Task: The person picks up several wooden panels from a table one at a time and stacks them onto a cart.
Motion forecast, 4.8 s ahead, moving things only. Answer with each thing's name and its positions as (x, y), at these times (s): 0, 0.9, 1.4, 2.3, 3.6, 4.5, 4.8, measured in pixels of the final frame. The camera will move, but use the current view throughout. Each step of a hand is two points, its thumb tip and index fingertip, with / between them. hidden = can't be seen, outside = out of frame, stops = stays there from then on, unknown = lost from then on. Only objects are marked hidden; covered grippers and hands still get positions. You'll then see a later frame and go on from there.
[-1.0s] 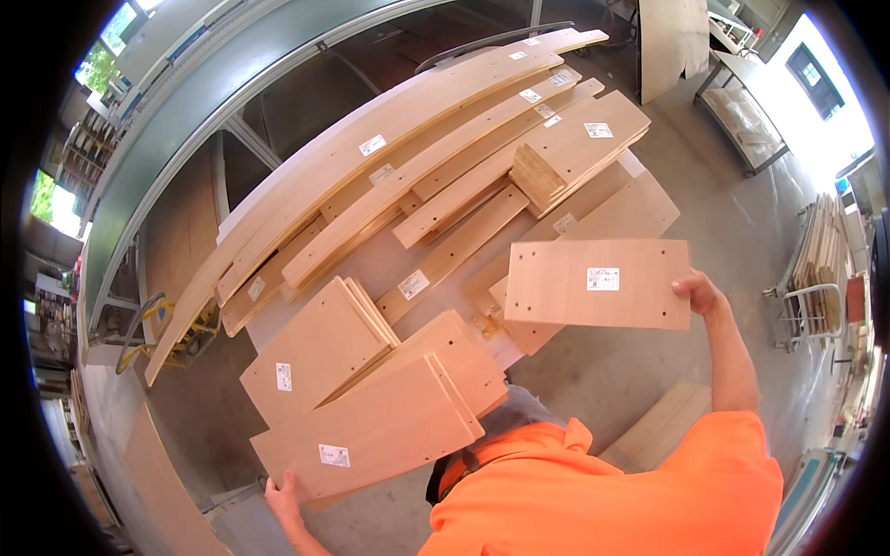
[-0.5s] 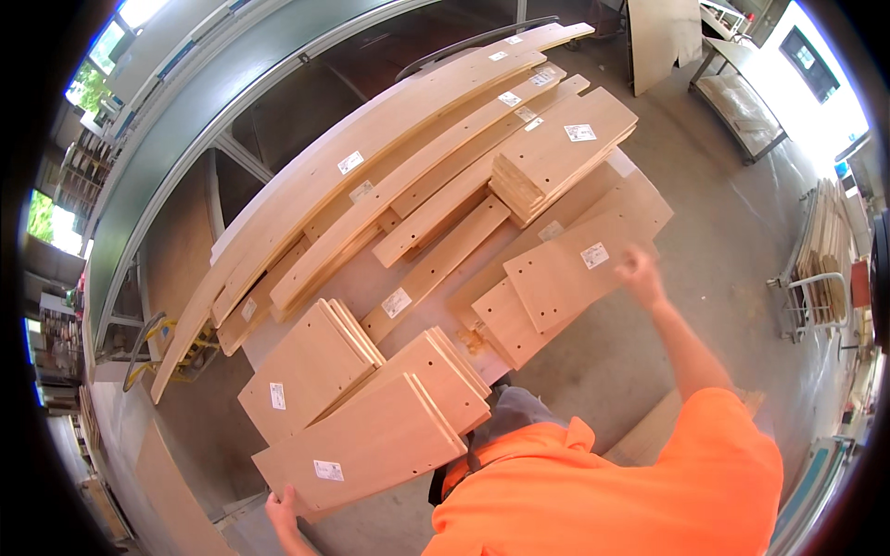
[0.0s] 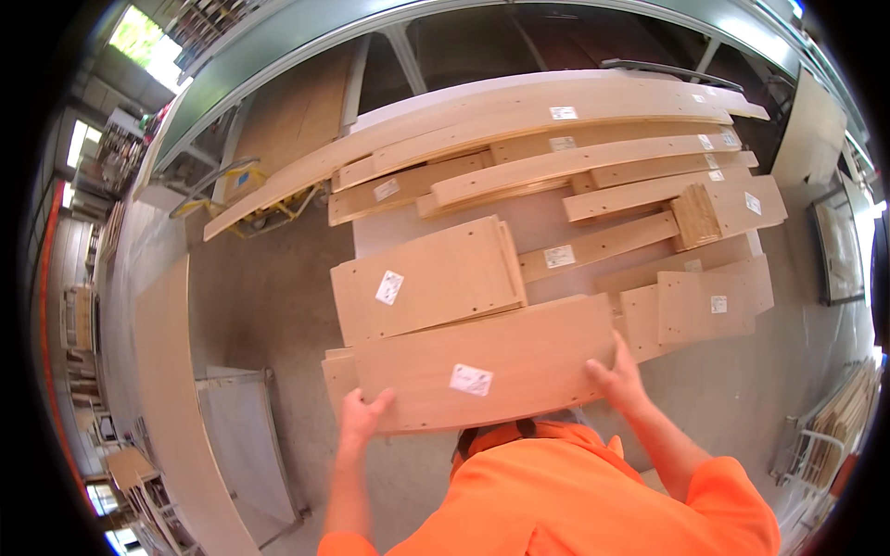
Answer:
short wooden panel with white label: (706, 304) (706, 304) (706, 304) (706, 304) (717, 322) (724, 308) hidden
long wooden panel with white label: (484, 366) (443, 279) (443, 279) (443, 279) (443, 279) hidden hidden
long wooden panel with white label: (338, 378) (338, 378) (480, 361) (495, 354) (495, 354) hidden hidden
left hand: (388, 395)/(378, 393) (328, 347)/(322, 343) (346, 379)/(360, 373) (462, 395)/(472, 389) (454, 440)/(456, 442) (644, 414)/(637, 403) (643, 431)/(643, 430)
right hand: (592, 365)/(612, 330) (615, 280)/(629, 261) (613, 332)/(609, 321) (617, 356)/(588, 357) (713, 336)/(716, 337) (691, 414)/(701, 420) outside

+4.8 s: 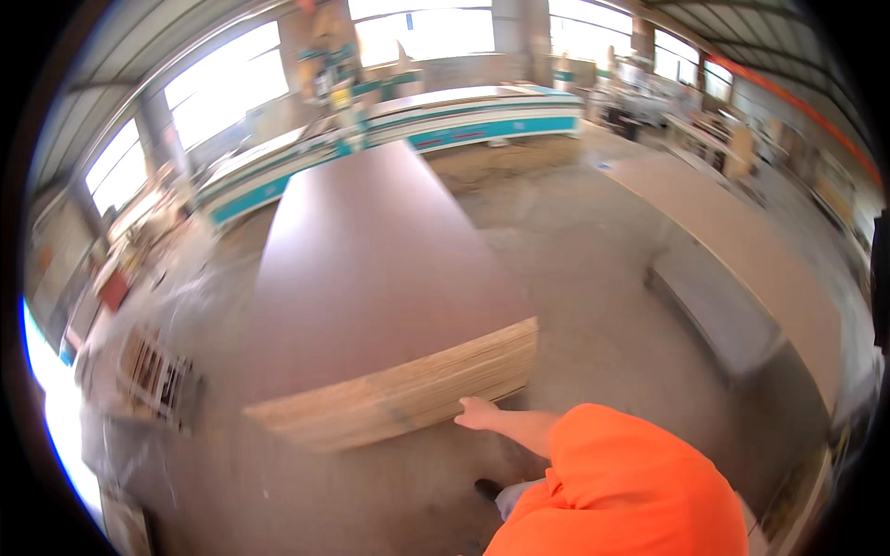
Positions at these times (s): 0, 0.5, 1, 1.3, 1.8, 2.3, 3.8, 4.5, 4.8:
left hand: outside (416, 497)/(416, 496) (423, 479)/(416, 480) (424, 503)/(415, 508) (417, 518)/(419, 519) (425, 485)/(424, 490) outside outside (274, 537)/(278, 544)
right hand: (462, 422)/(466, 404) (557, 460)/(565, 458) (532, 449)/(539, 445) (539, 441)/(546, 437) (477, 361)/(485, 340) (550, 462)/(554, 464) (422, 456)/(432, 449) (276, 385)/(276, 369) (297, 393)/(307, 369)

